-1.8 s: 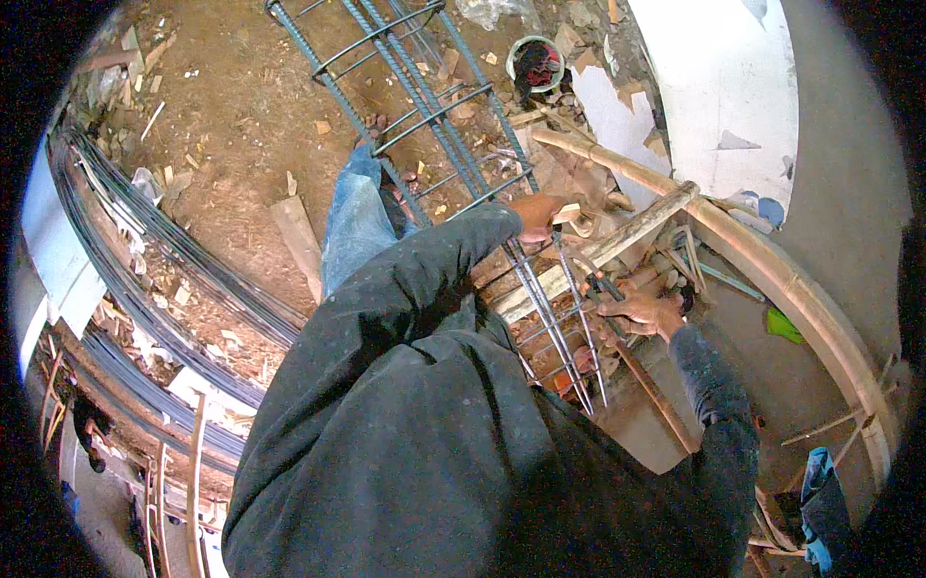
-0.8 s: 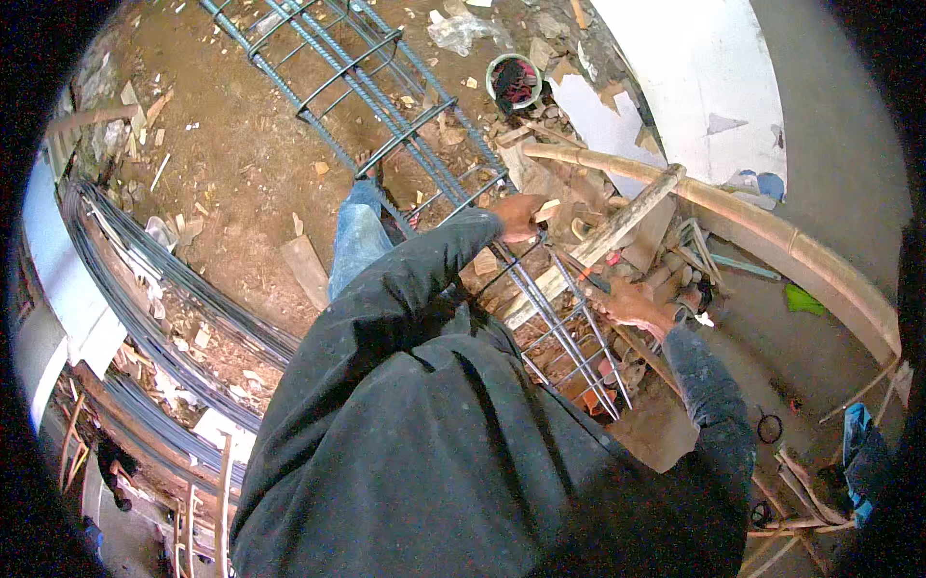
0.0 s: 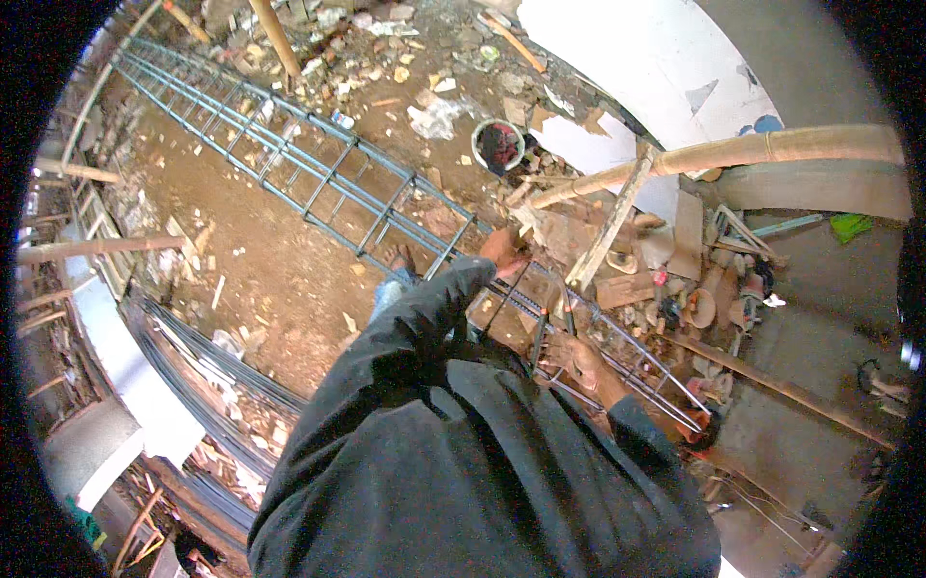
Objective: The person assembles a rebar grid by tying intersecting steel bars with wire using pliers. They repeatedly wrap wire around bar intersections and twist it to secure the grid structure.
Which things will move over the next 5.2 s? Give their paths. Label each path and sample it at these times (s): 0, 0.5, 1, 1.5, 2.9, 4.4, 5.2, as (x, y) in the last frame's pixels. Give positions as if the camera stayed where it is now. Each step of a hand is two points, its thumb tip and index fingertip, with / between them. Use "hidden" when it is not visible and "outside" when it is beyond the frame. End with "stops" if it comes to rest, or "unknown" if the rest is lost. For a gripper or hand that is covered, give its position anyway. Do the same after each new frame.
black pliers with orange bands: (556, 315) (539, 305) (511, 293) (504, 291) (483, 305) (480, 275) (480, 275)
small pale wooden block: (524, 234) (519, 231) (489, 243) (463, 242) (475, 286) (517, 347) (529, 345)
left hand: (530, 260)/(519, 245) (528, 257)/(513, 238) (510, 258)/(484, 232) (467, 259)/(464, 231) (464, 302)/(479, 283) (499, 345)/(525, 340) (497, 345)/(526, 341)
right hand: (559, 329)/(551, 321) (529, 316)/(528, 318) (497, 316)/(527, 304) (490, 310)/(535, 298) (510, 324)/(527, 318) (543, 347)/(555, 348) (534, 343)/(543, 342)

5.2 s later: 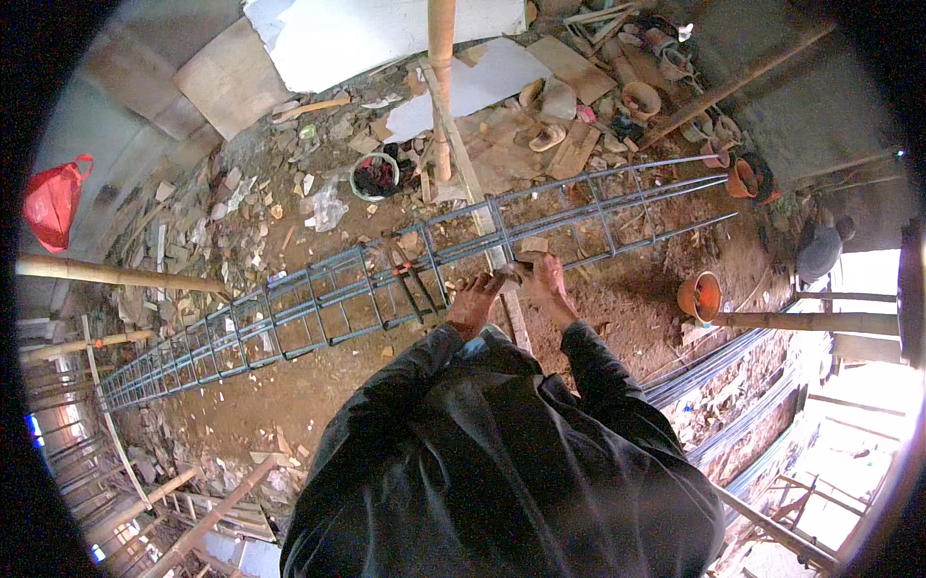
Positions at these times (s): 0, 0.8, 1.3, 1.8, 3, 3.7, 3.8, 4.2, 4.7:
small pale wooden block: (508, 273) (499, 277) (501, 278) (504, 279) (504, 281) (514, 274) (499, 261) (350, 283) (358, 290)
left hand: (487, 299)/(502, 273) (488, 301)/(506, 273) (495, 301)/(506, 277) (492, 299)/(510, 278) (488, 303)/(504, 277) (504, 293)/(504, 271) (495, 278)/(488, 256) (363, 289)/(342, 282) (380, 284)/(350, 262)
right hand: (513, 267)/(522, 259) (513, 268)/(523, 257) (518, 262)/(527, 256) (517, 265)/(524, 257) (512, 268)/(521, 258) (529, 255)/(535, 249) (544, 249)/(538, 242) (573, 293)/(569, 303) (637, 345)/(633, 341)

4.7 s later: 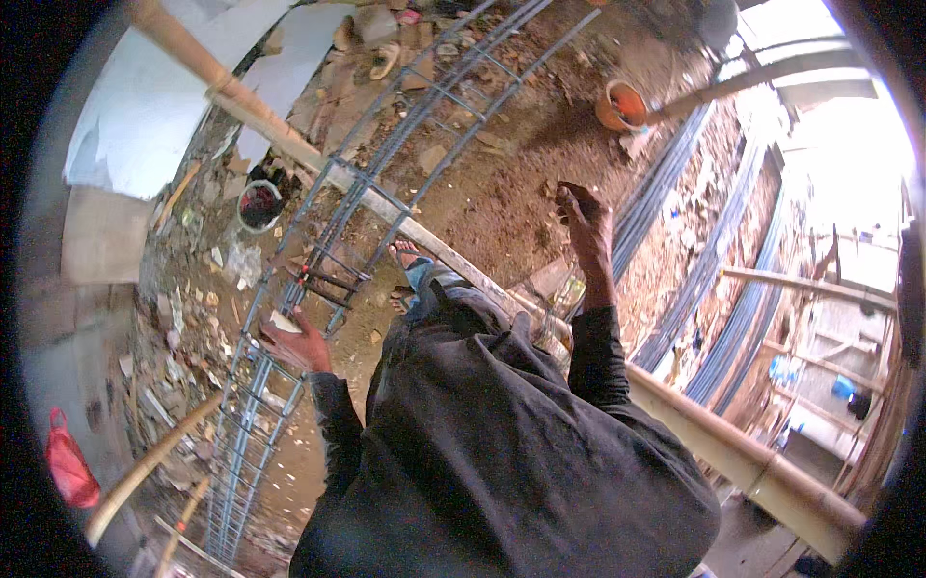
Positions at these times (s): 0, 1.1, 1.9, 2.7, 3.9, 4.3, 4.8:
left hand: (298, 303)/(263, 304) (408, 263)/(411, 245) (423, 286)/(426, 271) (459, 107)/(507, 127) (138, 335)/(135, 316) (240, 244)/(263, 238) (257, 242)/(269, 244)
right hand: (564, 191)/(560, 190) (561, 333)/(564, 334) (561, 335)/(567, 338) (497, 323)/(498, 292) (436, 295)/(428, 281) (334, 370)/(311, 367) (319, 368)/(299, 370)

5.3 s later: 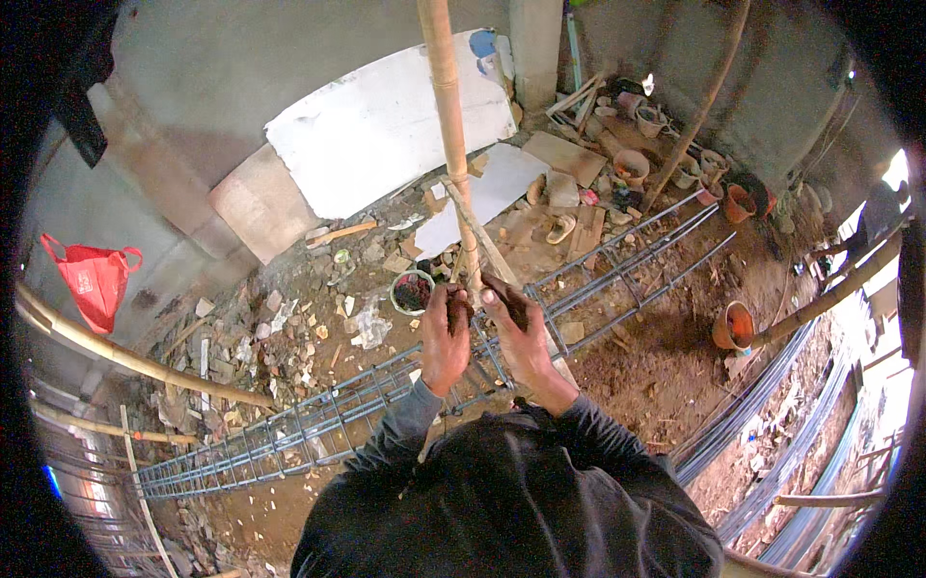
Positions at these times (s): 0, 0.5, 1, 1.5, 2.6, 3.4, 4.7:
thin piece of tie wire: hidden hidden hidden hidden (565, 360) (561, 376) (561, 390)
left hand: (462, 298)/(458, 298) (506, 321)/(509, 322) (576, 358)/(576, 322) (511, 382)/(506, 362) (556, 359)/(563, 361) (556, 373)/(549, 378) (561, 382)/(556, 389)
right hand: (488, 295)/(481, 290) (542, 265)/(534, 264) (677, 231)/(682, 212) (610, 394)/(608, 393) (577, 366)/(572, 352) (587, 385)/(582, 382) (575, 402)/(566, 390)

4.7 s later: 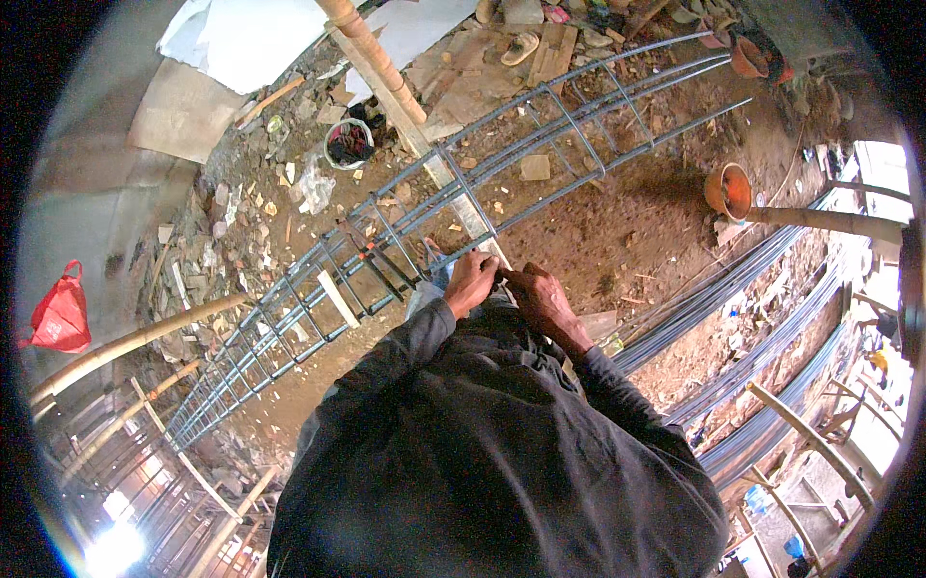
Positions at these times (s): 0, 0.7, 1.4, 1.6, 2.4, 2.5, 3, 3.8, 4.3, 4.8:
thin piece of tie wire: (499, 269) (500, 257) (494, 241) (491, 241) (488, 241) (489, 241) (494, 233) (496, 237) (497, 236) (502, 232)
left hand: (499, 259)/(495, 264) (501, 245)/(495, 246) (492, 215)/(486, 208) (493, 209)/(486, 204) (491, 216)/(492, 191) (491, 217)/(491, 199) (498, 219)/(496, 214) (490, 238)/(499, 226) stops
right hand: (515, 287)/(505, 270) (514, 272)/(508, 262) (497, 248)/(497, 251) (490, 244)/(491, 247) (488, 241)/(501, 246) (487, 242)/(496, 249) (492, 246)/(491, 246) (498, 251)/(510, 235) (508, 241)/(521, 225) (515, 233)/(517, 243)

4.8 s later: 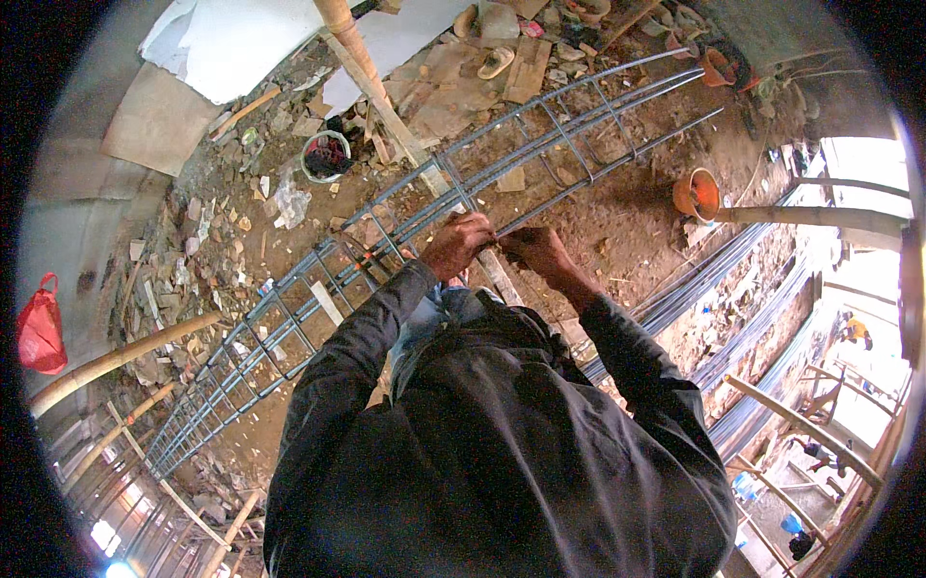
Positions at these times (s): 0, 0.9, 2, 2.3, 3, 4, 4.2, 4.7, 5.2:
left hand: (488, 246)/(492, 240) (487, 244)/(490, 240) (493, 242)/(491, 232) (491, 239)/(492, 230) (485, 238)/(493, 231) (487, 234)/(502, 214) (490, 233)/(502, 216) (497, 238)/(508, 215) (362, 212)/(365, 205)
right hand: (507, 240)/(508, 250) (497, 250)/(490, 255) (506, 263)/(501, 246) (505, 266)/(502, 249) (503, 254)/(494, 239) (507, 258)/(510, 244) (503, 253)/(512, 249) (503, 244)/(516, 249) (396, 295)/(389, 265)

